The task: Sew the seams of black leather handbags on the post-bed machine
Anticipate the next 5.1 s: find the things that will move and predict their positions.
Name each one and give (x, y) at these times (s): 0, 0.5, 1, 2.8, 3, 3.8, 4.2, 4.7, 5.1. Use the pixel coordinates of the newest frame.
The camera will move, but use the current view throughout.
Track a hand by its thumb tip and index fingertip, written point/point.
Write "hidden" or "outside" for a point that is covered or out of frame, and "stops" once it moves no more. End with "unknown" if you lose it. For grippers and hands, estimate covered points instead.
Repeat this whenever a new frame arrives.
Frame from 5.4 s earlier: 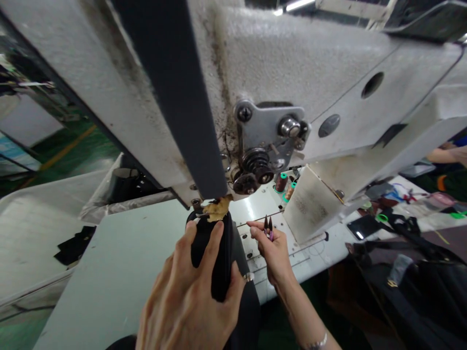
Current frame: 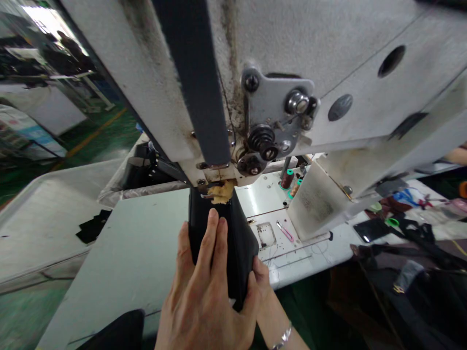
black leather handbag: (232, 255) (233, 244) (233, 233) (231, 213) (230, 213) (214, 234) (214, 228) (215, 227) (216, 232)
left hand: (248, 271)/(228, 218) (245, 252)/(222, 211) (242, 237)/(222, 201) (237, 210)/(227, 205) (234, 210)/(227, 198) (212, 227)/(221, 217) (202, 239)/(225, 223) (195, 238)/(225, 221) (194, 228)/(224, 215)
right hand: (254, 258)/(233, 250) (251, 239)/(233, 239) (249, 227)/(234, 226) unknown

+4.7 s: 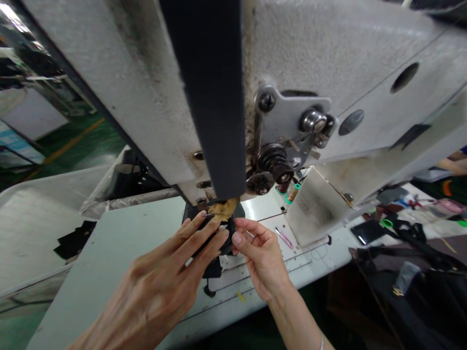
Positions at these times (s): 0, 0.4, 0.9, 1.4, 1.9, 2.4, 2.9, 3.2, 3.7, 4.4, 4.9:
black leather handbag: (215, 243) (216, 249) (214, 251) (217, 246) (214, 247) (201, 236) (193, 237) (181, 244) (166, 255) (155, 264) (154, 271)
left hand: (194, 257)/(226, 237) (192, 245)/(225, 229) (194, 241)/(226, 228) (208, 247)/(220, 226) (203, 247)/(220, 228) (202, 215)/(217, 210) (208, 231)/(213, 212) (193, 232)/(205, 209) (192, 253)/(213, 223) (195, 252)/(219, 223) (196, 249)/(221, 219)
right hand: (233, 236)/(236, 223) (228, 235)/(236, 216) (227, 232)/(236, 213) (229, 230)/(234, 211) (229, 228)/(231, 209) (213, 227)/(235, 211) (218, 227)/(234, 212) (221, 224)/(235, 210) (227, 230)/(237, 217) (227, 240)/(231, 230) (232, 237)/(224, 225)

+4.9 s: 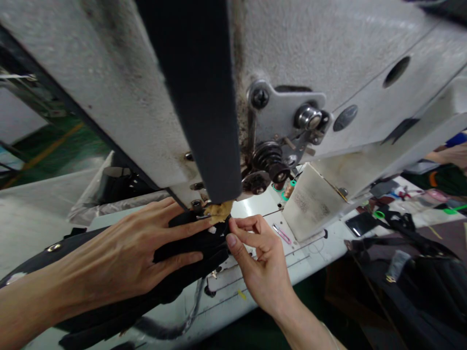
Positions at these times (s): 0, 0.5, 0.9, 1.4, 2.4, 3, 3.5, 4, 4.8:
black leather handbag: (150, 277) (150, 272) (147, 267) (140, 261) (134, 264) (141, 267) (142, 276) (149, 294) (194, 277)
left hand: (194, 251)/(218, 220) (193, 246)/(216, 220) (194, 247)/(212, 216) (194, 249)/(215, 221) (183, 242)/(216, 232) (183, 241)/(213, 234) (189, 243)/(216, 226) (194, 246)/(215, 220) (206, 255)/(220, 216)
right hand: (230, 237)/(221, 225) (231, 233)/(223, 220) (222, 237)/(232, 217) (216, 230)/(230, 213) (225, 237)/(235, 217) (225, 235)/(233, 218) (222, 235)/(230, 215) (220, 235)/(223, 216) (227, 231)/(229, 212)

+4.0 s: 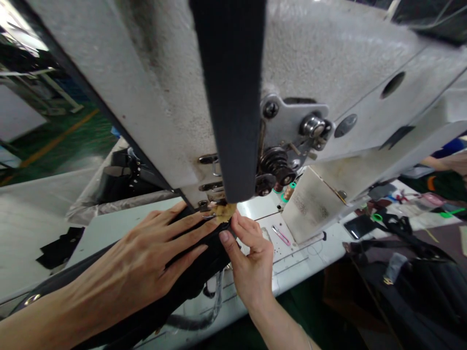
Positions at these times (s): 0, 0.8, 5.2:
black leather handbag: (153, 292) (197, 275) (238, 295)
left hand: (196, 245)/(218, 220) (209, 255)/(223, 216) (239, 274)/(225, 225)

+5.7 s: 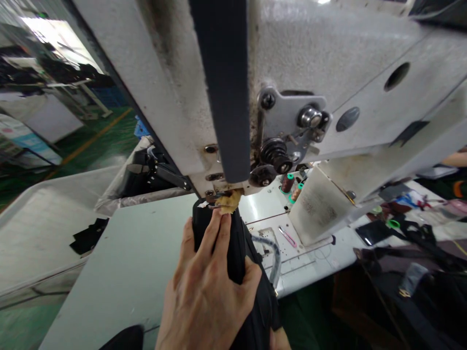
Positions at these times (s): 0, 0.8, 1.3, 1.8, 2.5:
left hand: (245, 256)/(231, 210) (241, 233)/(228, 209) (244, 242)/(229, 210) (240, 229)/(229, 208) (239, 223)/(229, 202)

